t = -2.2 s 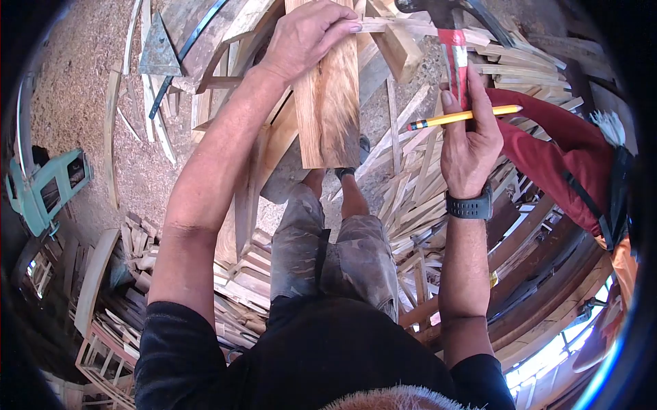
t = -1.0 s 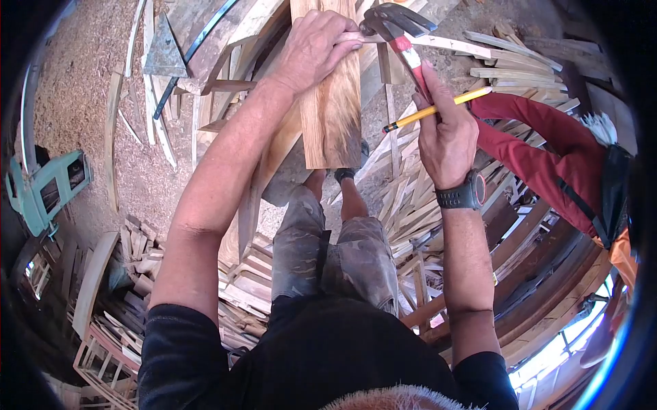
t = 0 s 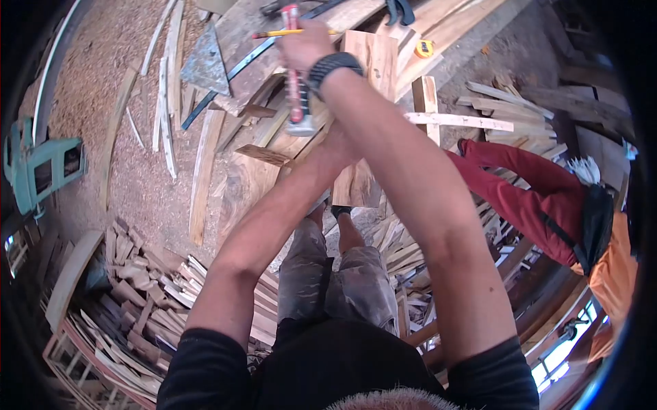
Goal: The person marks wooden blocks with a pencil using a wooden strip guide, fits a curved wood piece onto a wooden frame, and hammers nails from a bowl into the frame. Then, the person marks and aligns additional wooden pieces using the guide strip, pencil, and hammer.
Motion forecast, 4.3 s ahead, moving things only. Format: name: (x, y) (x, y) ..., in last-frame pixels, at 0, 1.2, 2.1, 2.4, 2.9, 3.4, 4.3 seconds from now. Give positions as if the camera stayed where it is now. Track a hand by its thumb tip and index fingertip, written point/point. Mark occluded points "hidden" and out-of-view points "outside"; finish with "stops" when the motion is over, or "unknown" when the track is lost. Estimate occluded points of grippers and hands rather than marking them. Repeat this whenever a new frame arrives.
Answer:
yellow pencil: (293, 33) (447, 167) (420, 62) (417, 58) (417, 56) (418, 56) (417, 45)
wooden strip guide with attached block: (428, 119) (419, 136) (411, 64) (408, 61) (408, 62) (408, 62) (408, 48)
left hand: (390, 120)/(394, 111) (390, 138)/(395, 124) (381, 101)/(340, 65) (376, 100)/(343, 67) (381, 102)/(337, 68) (378, 100)/(346, 69) (380, 103)/(343, 67)
right hand: (279, 37)/(284, 36) (437, 156)/(448, 129) (404, 56)/(417, 47) (403, 56)/(418, 42) (397, 52)/(406, 42) (399, 50)/(409, 41) (397, 39)/(408, 31)

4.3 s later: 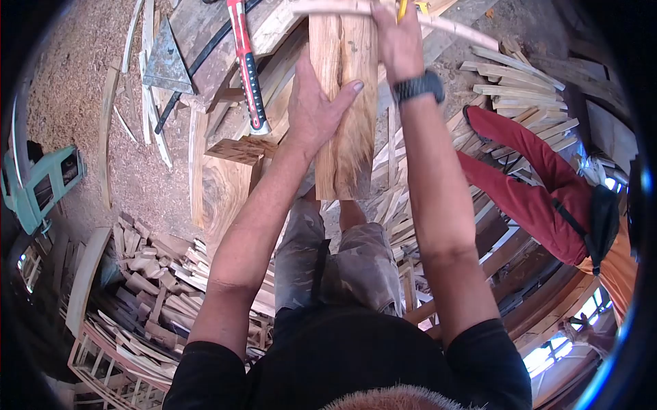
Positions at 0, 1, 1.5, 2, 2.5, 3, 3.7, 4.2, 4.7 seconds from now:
yellow pencil: (402, 8) (404, 20) (407, 52) (408, 47) (414, 51) (413, 26) (413, 36) (412, 9) (415, 3)
wooden strip guide with attached block: (392, 13) (390, 28) (394, 56) (392, 53) (398, 56) (398, 34) (399, 41) (400, 12) (401, 11)
left hand: (360, 83)/(312, 43) (358, 82)/(314, 43) (361, 81)/(319, 55) (365, 85)/(312, 55) (368, 80)/(319, 54) stops
right hand: (375, 4)/outside (379, 21)/(393, 8) (382, 46)/(396, 32) (383, 43)/(393, 30) (390, 46)/(400, 36) (385, 26)/(402, 16) (389, 29)/(405, 17) (388, 5)/outside (391, 1)/outside

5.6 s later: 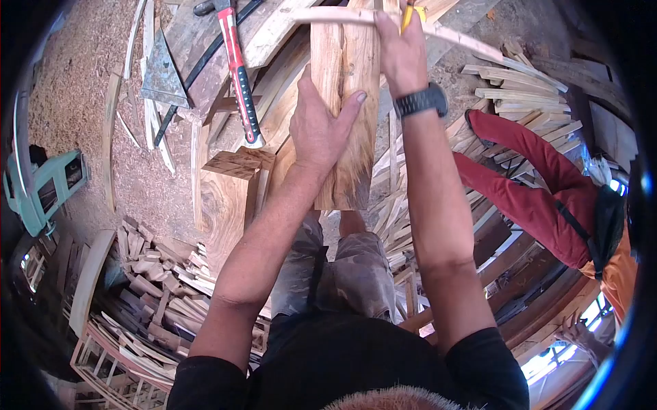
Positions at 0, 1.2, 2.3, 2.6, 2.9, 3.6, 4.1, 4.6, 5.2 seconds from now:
yellow pencil: (407, 17) (473, 98) (433, 136) (431, 127) (435, 114) (422, 94) (429, 107) (469, 157) (411, 75)
wooden strip guide with attached block: (394, 22) (437, 88) (415, 130) (413, 123) (413, 111) (401, 100) (406, 112) (441, 149) (396, 78)
left hand: (365, 95)/(312, 65) (358, 88)/(305, 63) (356, 120)/(370, 113) (344, 111)/(361, 110) (337, 93)/(364, 93) (329, 79)/(365, 89) (342, 99)/(364, 103) (300, 128)/(308, 119) (361, 122)/(303, 93)
right hand: (380, 13)/(392, 2) (455, 86)/(438, 73) (422, 127)/(432, 90) (420, 118)/(427, 85) (420, 104)/(427, 70) (405, 94)/(405, 65) (409, 106)/(417, 74) (456, 149)/(460, 125) (390, 70)/(406, 46)

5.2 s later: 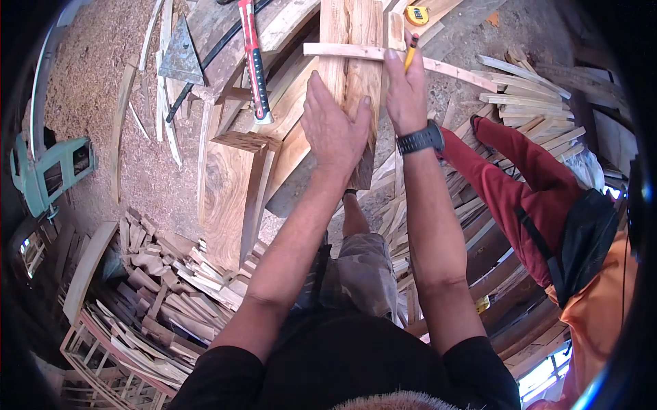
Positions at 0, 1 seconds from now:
yellow pencil: (411, 54) (408, 1)
wooden strip guide with attached block: (397, 57) (408, 3)
right hand: (391, 48)/(406, 31) outside

